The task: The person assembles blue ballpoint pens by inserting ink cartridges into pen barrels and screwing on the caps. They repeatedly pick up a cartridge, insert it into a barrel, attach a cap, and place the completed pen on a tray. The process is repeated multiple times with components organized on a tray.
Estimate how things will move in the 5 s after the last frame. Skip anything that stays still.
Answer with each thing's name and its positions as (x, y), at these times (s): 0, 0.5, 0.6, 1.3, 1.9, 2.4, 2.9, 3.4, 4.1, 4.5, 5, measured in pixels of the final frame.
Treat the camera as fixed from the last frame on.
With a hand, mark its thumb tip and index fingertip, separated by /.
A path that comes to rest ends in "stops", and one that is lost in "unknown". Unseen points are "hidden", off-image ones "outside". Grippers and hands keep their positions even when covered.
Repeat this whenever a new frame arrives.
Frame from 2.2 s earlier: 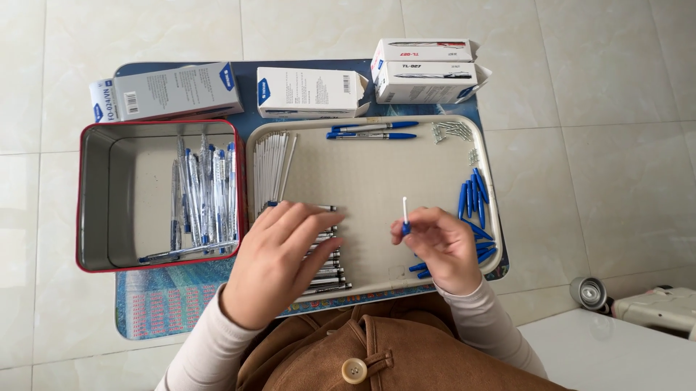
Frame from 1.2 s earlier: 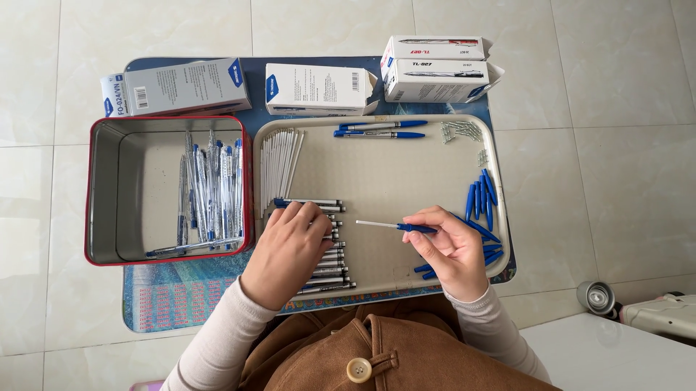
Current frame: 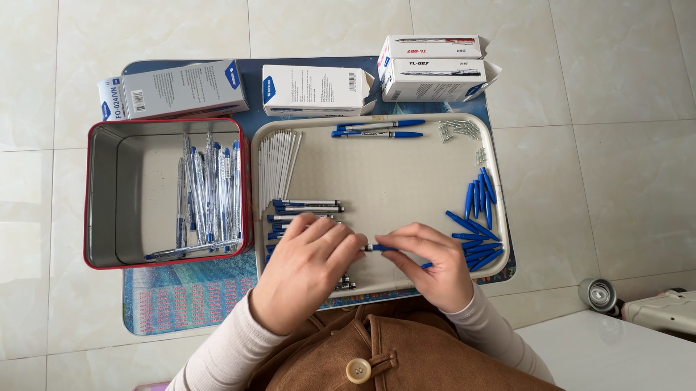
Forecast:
white pen barrel with blue clip: (357, 248) (359, 247) (359, 247) (359, 250) (359, 251) (360, 253) (311, 268) (257, 256) (249, 257) (252, 257) (303, 294)
blue pen cap with ink cartridge: (383, 248) (393, 248) (393, 247) (393, 249) (392, 249) (388, 250) (378, 264) (340, 257) (335, 254) (336, 256) hidden
left hand: (362, 250)/(359, 244) (355, 249)/(364, 246) (354, 248)/(362, 245) (353, 249)/(361, 246) (351, 252)/(360, 247) (348, 252)/(358, 251) (254, 272)/(365, 240) (202, 241)/(287, 238) (185, 244)/(281, 234) (192, 244)/(277, 235) (270, 305)/(330, 302)
right hand: (383, 253)/(377, 239) (385, 262)/(387, 243) (383, 254)/(388, 243) (383, 267)/(381, 231) (375, 265)/(377, 243) (376, 258)/(374, 250) (361, 275)/(355, 266) (408, 239)/(381, 232) (419, 233)/(382, 232) (418, 233)/(383, 232) (357, 273)/(352, 267)

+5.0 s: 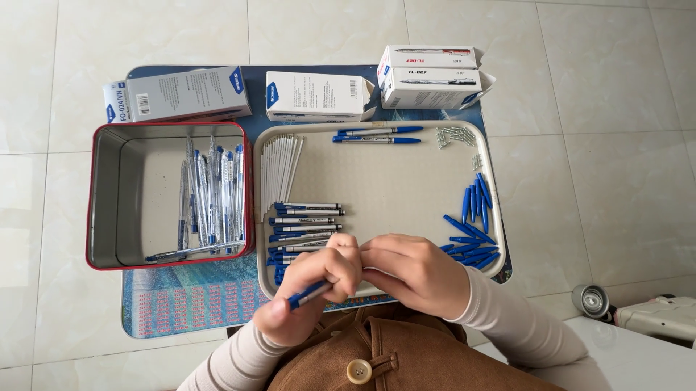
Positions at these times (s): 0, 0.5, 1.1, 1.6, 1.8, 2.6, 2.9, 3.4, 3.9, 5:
white pen barrel with blue clip: (315, 290) (369, 154) (378, 145) stops
white ink cartridge: hidden hidden hidden hidden hidden (345, 212) (338, 202) (339, 203) (387, 237) (407, 248)
left hand: (284, 301)/(338, 301) (239, 277)/(250, 221) (297, 211)/(305, 206) (280, 225)/(290, 222) (283, 226)/(293, 225) (323, 233)/(321, 236) (313, 228)/(313, 227) (312, 227)/(314, 227) (362, 262)/(364, 257) (385, 273)/(389, 270)
right hand: (361, 274)/(356, 268) (403, 162)/(394, 157) (329, 173)/(322, 170) (288, 162)/(295, 167) (287, 168)/(293, 173) (378, 202)/(379, 200) (458, 139)/(457, 138) (461, 140)/(458, 143) (470, 176)/(453, 164) (422, 234)/(417, 230)

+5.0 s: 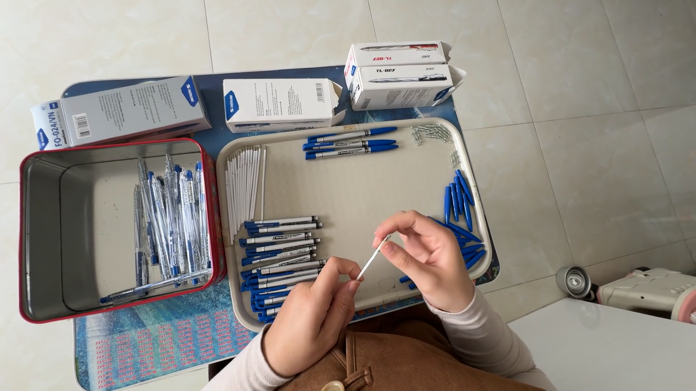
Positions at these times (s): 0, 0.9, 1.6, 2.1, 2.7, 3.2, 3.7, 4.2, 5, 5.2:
white ink cartridge: (372, 258) (344, 252) (340, 256) (396, 246) (362, 252) (350, 255) (348, 269) hidden hidden hidden
blue pen cap: hidden (402, 236) (374, 248) (410, 244) (397, 245) (394, 249) (373, 267) (380, 272) (374, 273) (371, 276)
white pen barrel with blue clip: hidden hidden hidden hidden hidden (310, 261) (332, 272) (345, 278) stops
left hand: (352, 287)/(357, 282) (314, 268)/(318, 266) (314, 265)/(314, 262) (314, 282)/(310, 279) (313, 274)/(306, 274) (302, 268)/(302, 266) (307, 286)/(325, 272) (322, 281)/(337, 274) stops
right hand: (384, 243)/(380, 239) (407, 239)/(402, 235) (382, 245)/(380, 245) (415, 250)/(405, 243) (396, 252)/(387, 241) (391, 256)/(385, 250) (370, 273)/(366, 263) (365, 284)/(364, 286) (359, 290)/(357, 261) (361, 299)/(354, 264)

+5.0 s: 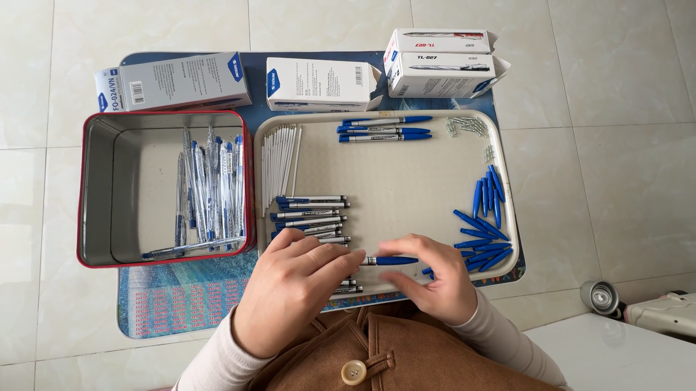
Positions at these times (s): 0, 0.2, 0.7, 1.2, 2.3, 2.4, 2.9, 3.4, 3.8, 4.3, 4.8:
blue pen cap: (397, 261) (394, 262) (394, 263) (394, 264) (342, 261) (341, 260) (341, 261) hidden hidden hidden (422, 135)
white pen barrel with blue clip: (367, 261) (365, 262) (367, 263) (366, 265) (259, 268) (256, 267) (256, 264) (295, 308) (357, 160) (375, 135) (386, 140)
left hand: (344, 263)/(359, 254) (342, 264)/(357, 257) (348, 265)/(359, 260) (343, 265)/(358, 261) (206, 256)/(278, 242) (183, 258)/(281, 239) (174, 258)/(281, 234) (280, 324)/(326, 311) (219, 285)/(257, 227) (213, 278)/(262, 248) (219, 282)/(260, 267)
right hand: (380, 276)/(380, 248) (382, 284)/(377, 251) (382, 270)/(376, 260) (377, 271)/(378, 263) (406, 249)/(383, 236) (406, 249)/(383, 236) (418, 241)/(385, 234) (359, 280)/(348, 257) (397, 156)/(390, 151) (401, 125)/(402, 109) (298, 142)/(307, 156)

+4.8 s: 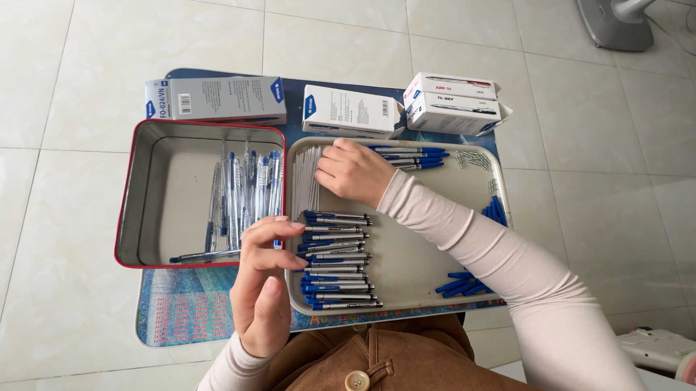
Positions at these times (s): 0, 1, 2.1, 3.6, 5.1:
white ink cartridge: hidden hidden (405, 247) (410, 247) (425, 255)
left hand: (271, 280)/(301, 271) (276, 277)/(305, 278) (380, 258)/(376, 255) (382, 256)/(383, 248) (396, 262)/(396, 258)
right hand: (321, 161)/(328, 175) (315, 163)/(327, 178) (486, 187)/(491, 193) (460, 242)/(456, 242) (493, 242)/(496, 231)

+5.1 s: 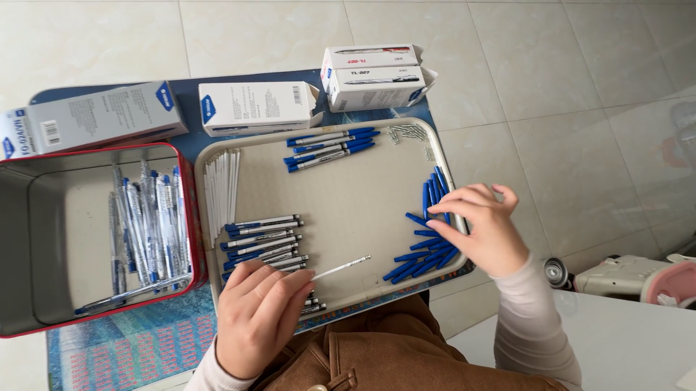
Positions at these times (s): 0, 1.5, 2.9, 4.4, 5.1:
white ink cartridge: (339, 268) (380, 250) (342, 234) hidden hidden
blue pen cap: hidden (379, 255) (385, 233) (363, 257) (365, 265)
white pen barrel with blue clip: hidden hidden (301, 239) (325, 264) (326, 270)
left hand: (308, 283)/(308, 278) (292, 282)/(286, 237) (262, 237)/(283, 241) (314, 272)/(316, 258) (317, 277)/(316, 266)
right hand: (429, 228)/(431, 216) (379, 259)/(375, 253) (379, 241)/(375, 229) (364, 274)/(351, 240) (361, 268)/(361, 281)

